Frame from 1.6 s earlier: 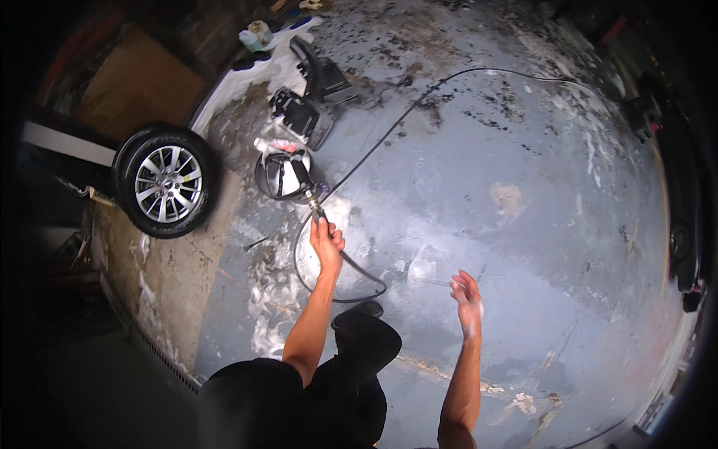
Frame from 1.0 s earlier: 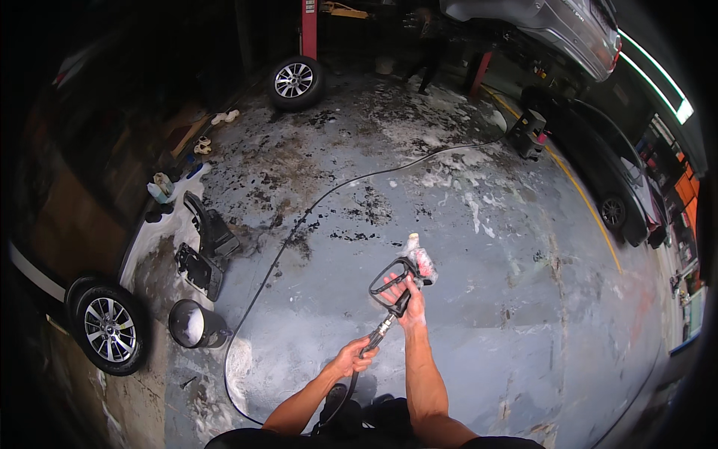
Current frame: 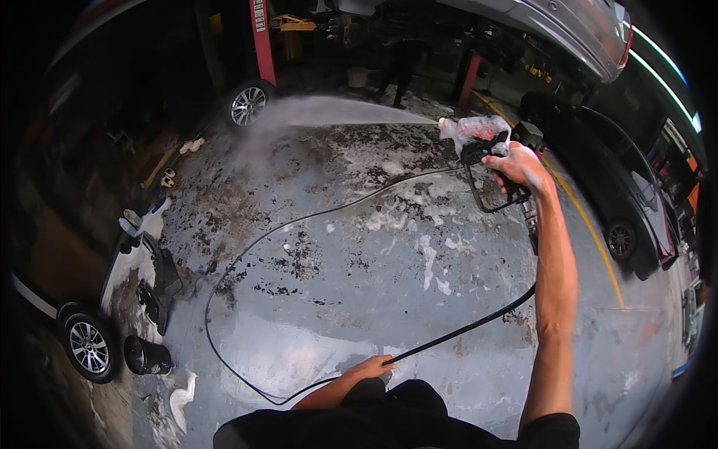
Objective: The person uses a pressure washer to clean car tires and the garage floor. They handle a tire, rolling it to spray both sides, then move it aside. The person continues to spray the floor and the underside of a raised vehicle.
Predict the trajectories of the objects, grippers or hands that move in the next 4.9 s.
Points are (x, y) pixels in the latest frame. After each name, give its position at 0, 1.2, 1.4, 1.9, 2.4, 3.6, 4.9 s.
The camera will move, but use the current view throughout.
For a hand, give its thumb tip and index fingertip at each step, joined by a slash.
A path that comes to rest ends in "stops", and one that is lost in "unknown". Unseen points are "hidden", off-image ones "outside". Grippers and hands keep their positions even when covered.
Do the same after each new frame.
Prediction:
black and red pressure washer spray gun: (484, 146) (555, 89) (559, 87) (562, 89) (553, 90) (539, 80) (582, 137)
long black pressure hose: (409, 352) (490, 220) (501, 208) (521, 194) (521, 195) (512, 204) (511, 232)
left hand: (398, 365)/(393, 363) (489, 228)/(483, 233) (499, 216)/(493, 221) (521, 200)/(514, 204) (522, 200)/(515, 206) (514, 212)/(507, 218) (512, 237)/(506, 242)
right hand: (485, 161)/(497, 171) (558, 96)/(561, 97) (562, 96)/(565, 97) (564, 94)/(566, 95) (555, 96)/(556, 98) (538, 84)/(538, 86) (580, 143)/(580, 143)

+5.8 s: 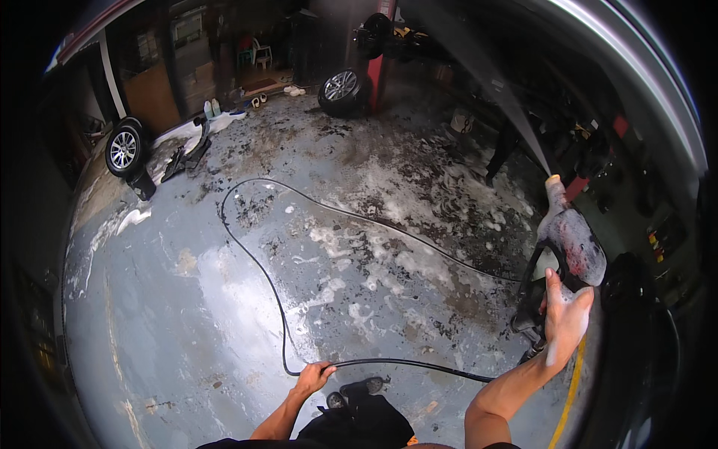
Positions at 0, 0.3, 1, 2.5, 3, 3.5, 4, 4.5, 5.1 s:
black and red pressure washer spray gun: (567, 249) (559, 140) (490, 42) (453, 105) (464, 117) (516, 91) (496, 16) (477, 7) (466, 10)
long black pressure hose: (353, 363) (390, 350) (373, 334) (308, 300) (307, 310) (340, 322) (382, 292) (389, 240) (386, 230)
left hand: (338, 369)/(334, 366) (374, 359)/(371, 355) (357, 346)/(356, 344) (295, 316)/(296, 321) (291, 326)/(291, 329) (322, 334)/(322, 334) (368, 305)/(364, 304) (378, 254)/(374, 254) (375, 242)/(372, 242)
right hand: (551, 269)/(574, 274) (557, 168)/(571, 156) (495, 58)/(495, 52) (450, 105)/(452, 99) (456, 114)/(454, 113) (507, 98)/(514, 88) (502, 27)/(483, 17) (484, 15)/(467, 9) (472, 16)/(458, 11)

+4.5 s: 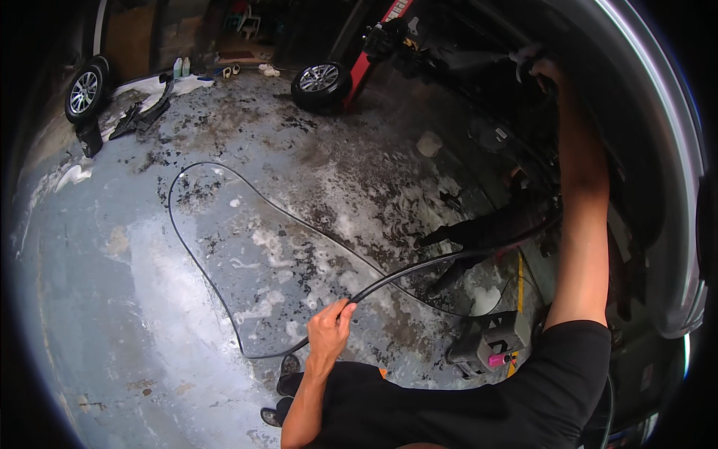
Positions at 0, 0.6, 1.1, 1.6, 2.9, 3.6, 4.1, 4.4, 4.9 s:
black and red pressure washer spray gun: (531, 61) (518, 59) (505, 61) (497, 115) (350, 65) (350, 61) (370, 26) (379, 19) (373, 40)
long black pressure hose: (368, 291) (365, 277) (279, 280) (179, 263) (141, 110) (202, 86) (218, 85) (226, 70) (241, 66)
left hand: (354, 306)/(347, 303) (350, 289)/(345, 287) (264, 293)/(263, 291) (166, 269)/(162, 263) (136, 108)/(137, 108) (198, 82)/(200, 81) (214, 82)/(217, 81) (221, 67)/(225, 67) (239, 61)/(239, 63)
right hand: (534, 72)/(518, 58) (521, 67)/(509, 56) (504, 65)/(498, 58) (482, 119)/(507, 121) (336, 77)/(334, 89) (333, 69)/(339, 77) (358, 35)/(362, 36) (368, 27)/(371, 30) (363, 44)/(369, 46)

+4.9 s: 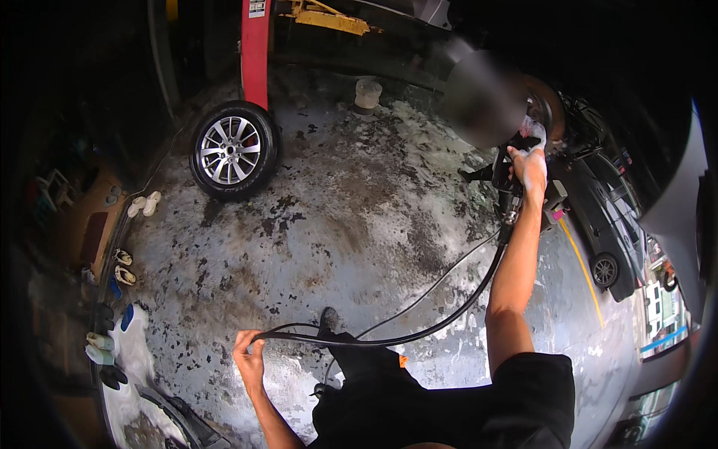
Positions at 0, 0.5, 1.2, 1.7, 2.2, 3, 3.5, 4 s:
black and red pressure washer spray gun: (527, 139) (474, 144) (433, 94) (428, 103) (398, 121) (373, 124) stops
long black pressure hose: (283, 336) (269, 290) (279, 248) (283, 202) (297, 179) (287, 211) stops
left hand: (264, 338)/(260, 335) (254, 288)/(250, 285) (267, 249)/(268, 242) (275, 202)/(275, 197) (287, 174)/(286, 173) (274, 207)/(275, 202) (269, 214)/(273, 210) (278, 201)/(279, 196)
right hand: (511, 148)/(523, 150) (462, 149)/(467, 155) (428, 97)/(429, 104) (421, 107)/(423, 116) (393, 125)/(394, 128) (369, 127)/(371, 129) (366, 125)/(369, 127) (362, 125)/(366, 127)

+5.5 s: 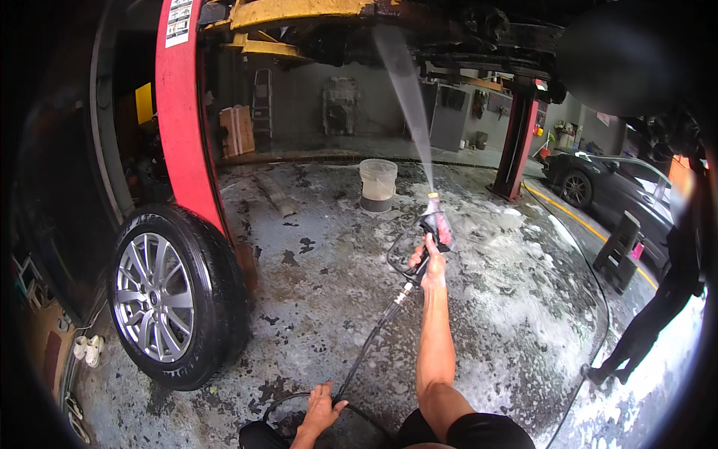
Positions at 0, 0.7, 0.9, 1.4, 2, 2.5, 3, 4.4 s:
black and red pressure washer spray gun: (431, 230) (478, 256) (488, 270) (571, 309) (656, 364) (621, 357) (605, 349) (593, 346)
long black pressure hose: (347, 384) (366, 389) (374, 397) (431, 426) (512, 446) outside (453, 448) (452, 441)
left hand: (346, 399)/(334, 383) (347, 402)/(345, 391) (352, 405)/(353, 395) (409, 431)/(413, 422) outside/(496, 443) outside/(441, 448) outside/(434, 447) outside/(427, 440)
right hand: (431, 233)/(424, 238) (471, 258)/(470, 265) (481, 274)/(481, 283) (565, 316)/(565, 324) (651, 363)/(641, 376) (615, 362)/(607, 371) (599, 354)/(590, 365) (594, 347)/(581, 354)

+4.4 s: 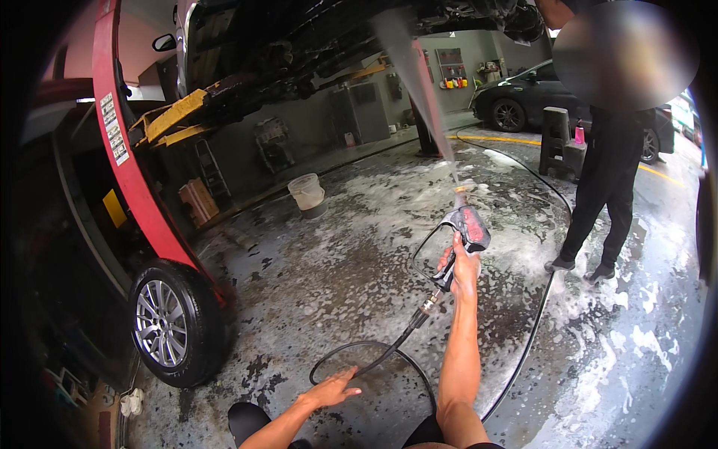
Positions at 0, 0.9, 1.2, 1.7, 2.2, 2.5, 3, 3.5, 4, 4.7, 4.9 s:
black and red pressure washer spray gun: (461, 231) (425, 233) (430, 232) (416, 236) (361, 247) (331, 257) (292, 252) (256, 229) (257, 219) (245, 234) (298, 227)
long black pressure hose: (375, 364) (378, 349) (400, 353) (396, 350) (379, 344) (357, 340) (321, 346) (307, 344) (300, 341) (282, 335) (304, 335)
left hand: (361, 391)/(354, 367) (386, 356)/(371, 325) (415, 319)/(400, 288) (405, 303)/(383, 281) (370, 309)/(349, 291) (344, 316)/(324, 304) (296, 280)/(283, 278) (264, 256)/(256, 260) (261, 249)/(261, 253) (244, 290)/(251, 297) (292, 293)/(287, 284)
right hand: (457, 231)/(453, 244) (411, 241)/(410, 249) (417, 241)/(415, 246) (401, 246)/(399, 250) (348, 261)/(352, 266) (319, 270)/(328, 279) (319, 276)/(334, 257) (326, 279)/(339, 260) (323, 284)/(335, 262) (331, 206)/(344, 192) (287, 245)/(309, 213)

